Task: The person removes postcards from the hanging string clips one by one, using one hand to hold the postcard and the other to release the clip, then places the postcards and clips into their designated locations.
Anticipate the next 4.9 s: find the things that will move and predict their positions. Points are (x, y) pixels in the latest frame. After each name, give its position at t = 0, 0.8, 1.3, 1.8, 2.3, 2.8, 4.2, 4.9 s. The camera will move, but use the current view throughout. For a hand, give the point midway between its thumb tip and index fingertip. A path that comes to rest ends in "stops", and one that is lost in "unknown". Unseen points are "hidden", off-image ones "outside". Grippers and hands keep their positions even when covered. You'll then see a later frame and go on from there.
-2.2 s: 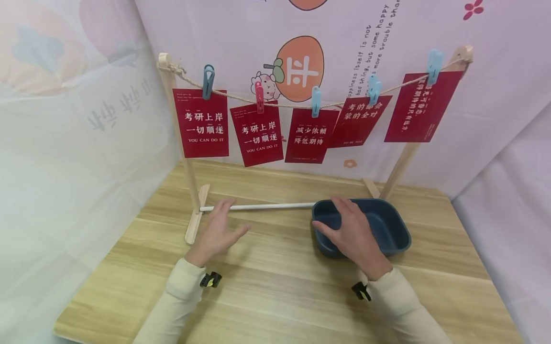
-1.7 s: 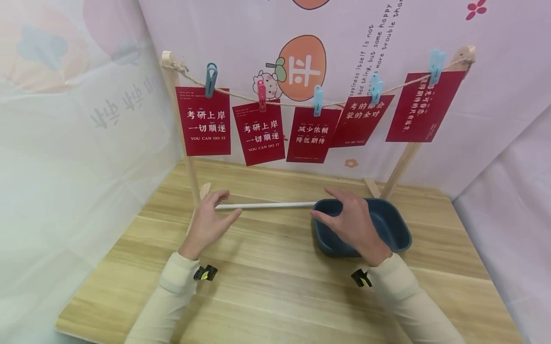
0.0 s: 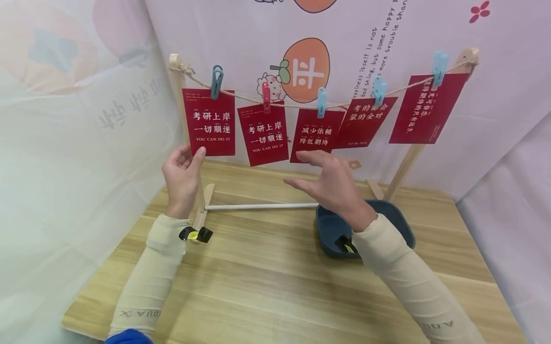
dark teal clip: (216, 83) (216, 83) (216, 83) (216, 83) (217, 85) (216, 86) (223, 69) (229, 68)
right hand: (296, 167) (263, 127) (239, 99) (227, 79) (221, 72) (214, 76) (223, 54) (228, 57)

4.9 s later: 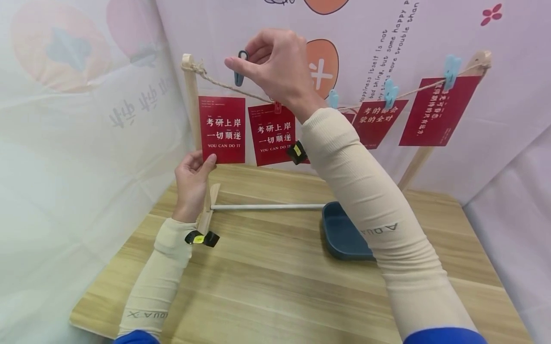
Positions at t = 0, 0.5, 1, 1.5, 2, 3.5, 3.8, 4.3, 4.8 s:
red postcard with white text: (223, 130) (226, 137) (225, 143) (226, 149) (230, 153) (241, 161) (242, 162) (243, 164) (243, 170)
dark teal clip: (240, 69) (250, 72) (254, 80) (261, 94) (276, 114) (329, 193) (333, 202) (340, 214) (344, 230)
left hand: (218, 153) (222, 158) (221, 164) (223, 169) (227, 172) (237, 177) (237, 177) (239, 177) (239, 181)
right hand: (241, 58) (253, 62) (258, 70) (267, 85) (284, 104) (333, 191) (338, 202) (343, 216) (344, 231)

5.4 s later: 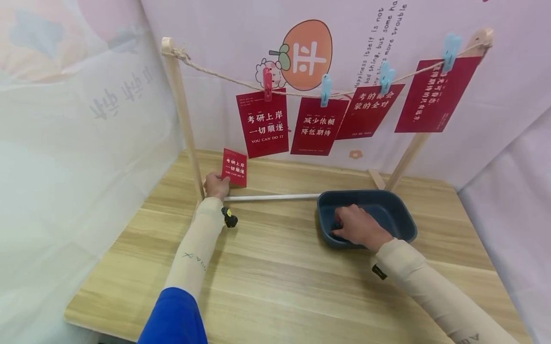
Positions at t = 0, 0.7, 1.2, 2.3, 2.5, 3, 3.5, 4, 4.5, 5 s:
red postcard with white text: (235, 168) (233, 173) (235, 175) (243, 182) stops
left hand: (232, 177) (228, 178) (232, 177) (249, 160) (253, 159) (259, 151) stops
right hand: (339, 230) (338, 233) (337, 223) (336, 185) (334, 179) (327, 156) (316, 131) (298, 108) (285, 88) (277, 80)

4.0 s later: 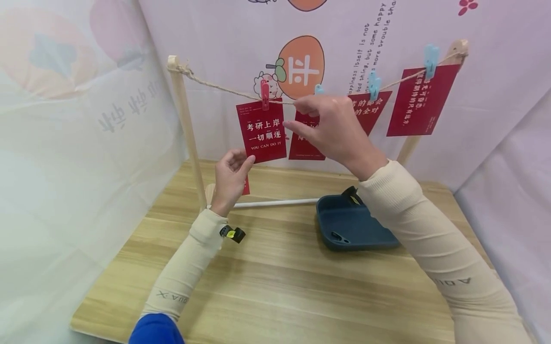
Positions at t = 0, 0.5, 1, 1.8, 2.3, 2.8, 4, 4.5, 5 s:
red clip: (265, 96) (265, 96) (266, 95) (265, 95) (265, 96) (270, 87) (281, 87) (288, 104) (300, 122)
right hand: (293, 115) (281, 98) (274, 90) (266, 87) (265, 88) (270, 74) (283, 79) (290, 97) (302, 117)

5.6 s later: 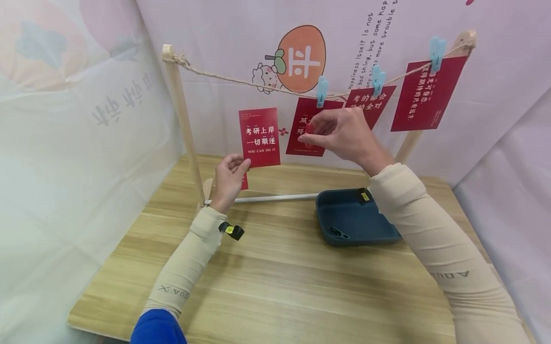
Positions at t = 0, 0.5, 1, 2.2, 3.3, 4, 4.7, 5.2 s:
red postcard with white text: (260, 138) (262, 141) (263, 143) (264, 153) (266, 161) (268, 163) (269, 167) (269, 169)
red clip: (309, 135) (316, 145) (321, 155) (339, 179) (345, 198) (349, 206) (350, 211) (349, 215)
left hand: (253, 158) (254, 160) (255, 162) (257, 169) (260, 175) (262, 176) stops
right hand: (311, 132) (317, 143) (323, 153) (339, 183) (347, 204) (350, 212) (352, 218) (350, 221)

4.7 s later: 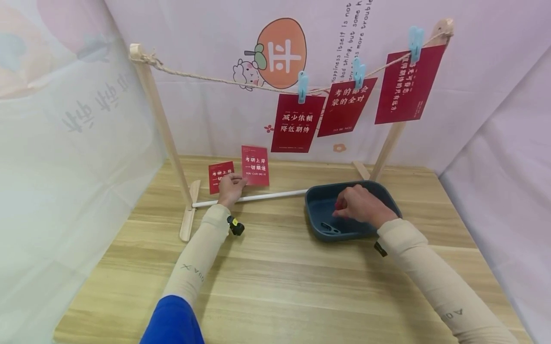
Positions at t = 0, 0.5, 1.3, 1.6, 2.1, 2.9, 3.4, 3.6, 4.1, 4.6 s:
red postcard with white text: (255, 166) (255, 169) (253, 174) (252, 176) (259, 181) stops
red clip: (338, 206) (338, 210) (338, 213) (336, 214) (339, 220) stops
left hand: (251, 178) (252, 179) (251, 183) (250, 189) (249, 184) (257, 174) (264, 170) (266, 169) (269, 165) (274, 161)
right hand: (341, 213) (340, 216) (340, 218) (340, 218) (338, 208) (339, 202) (339, 196) (340, 194) (338, 188) (342, 180)

